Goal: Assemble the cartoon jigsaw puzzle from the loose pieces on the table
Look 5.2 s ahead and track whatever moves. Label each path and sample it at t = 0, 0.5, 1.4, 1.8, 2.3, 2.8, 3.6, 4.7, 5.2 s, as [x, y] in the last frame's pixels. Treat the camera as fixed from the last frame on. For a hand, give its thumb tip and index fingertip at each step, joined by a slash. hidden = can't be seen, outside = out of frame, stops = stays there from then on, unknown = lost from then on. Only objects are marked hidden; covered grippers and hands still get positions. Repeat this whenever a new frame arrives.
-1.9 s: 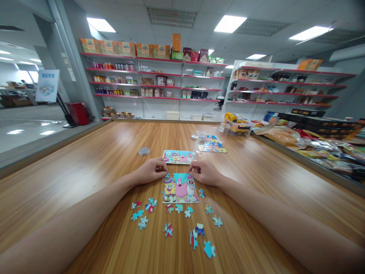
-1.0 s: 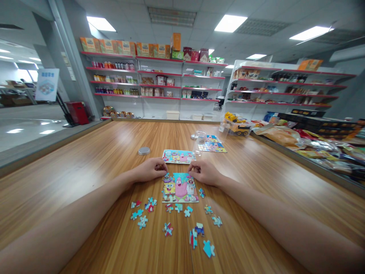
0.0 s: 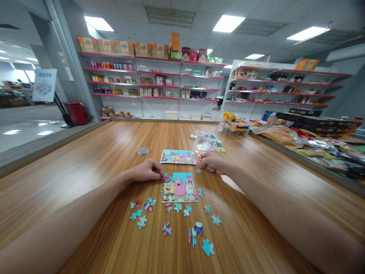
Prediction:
small turquoise puzzle piece: [199, 170] [194, 168] [178, 177] [177, 177] [174, 176] [174, 176] hidden hidden hidden
left hand: [162, 179]/[165, 181] [162, 179]/[166, 183] [166, 179]/[165, 186] [163, 180]/[166, 188] [164, 182]/[169, 189] [164, 180]/[168, 188] [162, 177]/[171, 183] [162, 172]/[172, 177] [160, 167]/[165, 170]
right hand: [199, 168]/[202, 162] [196, 170]/[194, 169] [182, 179]/[182, 179] [193, 179]/[181, 182] [191, 177]/[177, 176] [189, 178]/[174, 176] [190, 177]/[177, 170] [190, 177]/[178, 177] [200, 166]/[197, 169]

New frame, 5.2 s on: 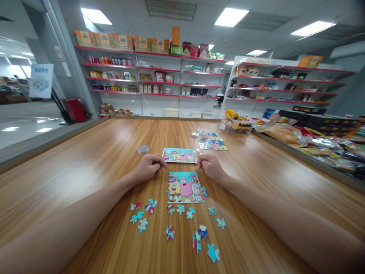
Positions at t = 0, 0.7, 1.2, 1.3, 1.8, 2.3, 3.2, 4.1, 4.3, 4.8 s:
partly assembled cartoon puzzle: [186, 187] [187, 184] [188, 183] [188, 183] [189, 183] [189, 182] [190, 184] [187, 180] stops
plain turquoise puzzle piece: [213, 253] [213, 253] [213, 253] [213, 253] [183, 246] [160, 231] stops
dark blue and cream puzzle piece: [203, 231] [203, 231] [203, 231] [194, 243] [175, 243] [161, 234] [143, 237] [146, 234] stops
red-striped turquoise puzzle piece: [197, 242] [197, 242] [197, 242] [186, 250] [169, 259] [161, 261] [152, 255] [155, 249] stops
turquoise and yellow puzzle piece: [212, 211] [209, 215] [199, 224] [193, 228] hidden hidden hidden hidden hidden hidden
blue patterned puzzle piece: [204, 191] [210, 209] [197, 213] hidden hidden hidden hidden hidden hidden hidden
turquoise and white puzzle piece: [190, 213] [190, 213] [190, 213] [183, 216] hidden hidden hidden hidden hidden hidden
pale blue and white puzzle piece: [143, 225] [143, 225] [143, 225] [143, 225] [143, 225] [143, 225] [129, 227] stops
left hand: [161, 166]/[167, 169] [175, 187]/[183, 180] [178, 186]/[185, 179] [179, 186]/[186, 180] [178, 185]/[186, 179] [178, 185]/[187, 179] [172, 172]/[177, 170] [168, 170]/[166, 173] [177, 203]/[168, 198] [167, 191]/[169, 188]
right hand: [203, 166]/[200, 169] [209, 210]/[222, 204] [217, 257]/[233, 237] [198, 253]/[213, 233] outside/[205, 260] [190, 238]/[201, 235] [151, 259]/[142, 226] [189, 175]/[184, 174] stops

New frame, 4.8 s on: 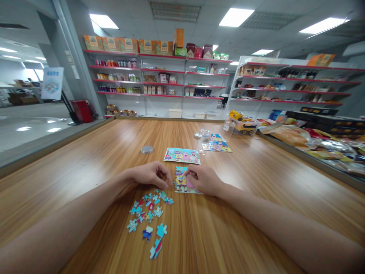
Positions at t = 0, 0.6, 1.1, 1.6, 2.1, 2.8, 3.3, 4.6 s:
light blue edge puzzle piece: hidden hidden hidden hidden [161, 191] [161, 191] [161, 189] [164, 177]
left hand: [169, 191]/[171, 188] [166, 195]/[172, 198] [165, 198]/[172, 197] [153, 210]/[155, 202] [160, 188]/[166, 187] [136, 191]/[138, 188] [160, 192]/[161, 187] [164, 180]/[165, 177]

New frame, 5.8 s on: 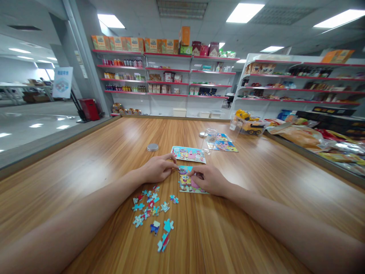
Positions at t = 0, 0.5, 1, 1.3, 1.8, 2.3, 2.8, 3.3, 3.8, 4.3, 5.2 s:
light blue edge puzzle piece: [178, 167] [178, 168] [179, 167] [178, 167] [180, 169] [180, 168] [179, 168] [175, 167] [173, 168] [162, 178] hidden
left hand: [169, 169]/[180, 170] [169, 169]/[178, 169] [173, 170]/[178, 172] [175, 169]/[180, 159] [178, 168]/[178, 167] [178, 168]/[177, 167] [178, 169]/[178, 167] [174, 165]/[174, 166] [172, 169]/[171, 170] [160, 179]/[158, 175] [168, 186]/[170, 181]
right hand: [195, 178]/[190, 178] [195, 177]/[189, 177] [195, 177]/[190, 178] [194, 176]/[186, 165] [191, 177]/[182, 171] [192, 177]/[183, 171] [190, 178]/[182, 170] [191, 177]/[182, 169] [191, 177]/[182, 170] [192, 176]/[185, 173] [193, 176]/[185, 173]

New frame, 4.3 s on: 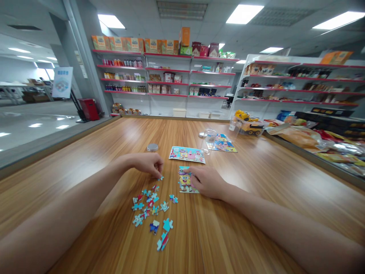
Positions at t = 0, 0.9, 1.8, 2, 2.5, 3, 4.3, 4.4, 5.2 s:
pale green and white puzzle piece: [164, 206] [164, 206] [164, 206] [164, 206] [164, 206] [164, 203] [166, 190] stops
small blue puzzle piece: [145, 193] [145, 193] [146, 188] [148, 181] [151, 177] hidden hidden hidden hidden
left hand: [160, 178]/[158, 175] [167, 186]/[169, 181] [140, 192]/[142, 185] [140, 180]/[142, 179] [147, 180]/[151, 176] [160, 206]/[160, 197] [161, 201]/[158, 191] [162, 199]/[159, 189] [163, 191]/[169, 185]
right hand: [192, 176]/[185, 173] [192, 176]/[184, 173] [192, 177]/[186, 174] [192, 176]/[186, 174] [192, 177]/[185, 173] [192, 176]/[185, 173] [195, 176]/[190, 179] [194, 177]/[189, 180] [193, 190]/[180, 193]

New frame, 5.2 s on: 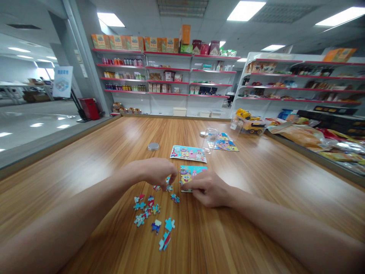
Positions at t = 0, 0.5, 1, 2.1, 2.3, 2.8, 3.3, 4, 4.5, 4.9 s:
pale green and white puzzle piece: [169, 188] [171, 188] hidden [179, 187] stops
light turquoise puzzle piece: [168, 180] [168, 180] [168, 180] [168, 180] [168, 180] [169, 180] [171, 183] [167, 186] [167, 185] [158, 189]
left hand: [165, 190]/[170, 185] [171, 193]/[173, 187] [178, 194]/[175, 187] [176, 182]/[179, 184] [162, 175]/[159, 172] [169, 179]/[169, 175] [170, 182]/[173, 180] [170, 186]/[173, 183] [171, 186]/[167, 182] [165, 192]/[162, 185]
right hand: [195, 189]/[182, 193] [195, 185]/[185, 187] [197, 186]/[192, 194] [195, 187]/[186, 190] stops

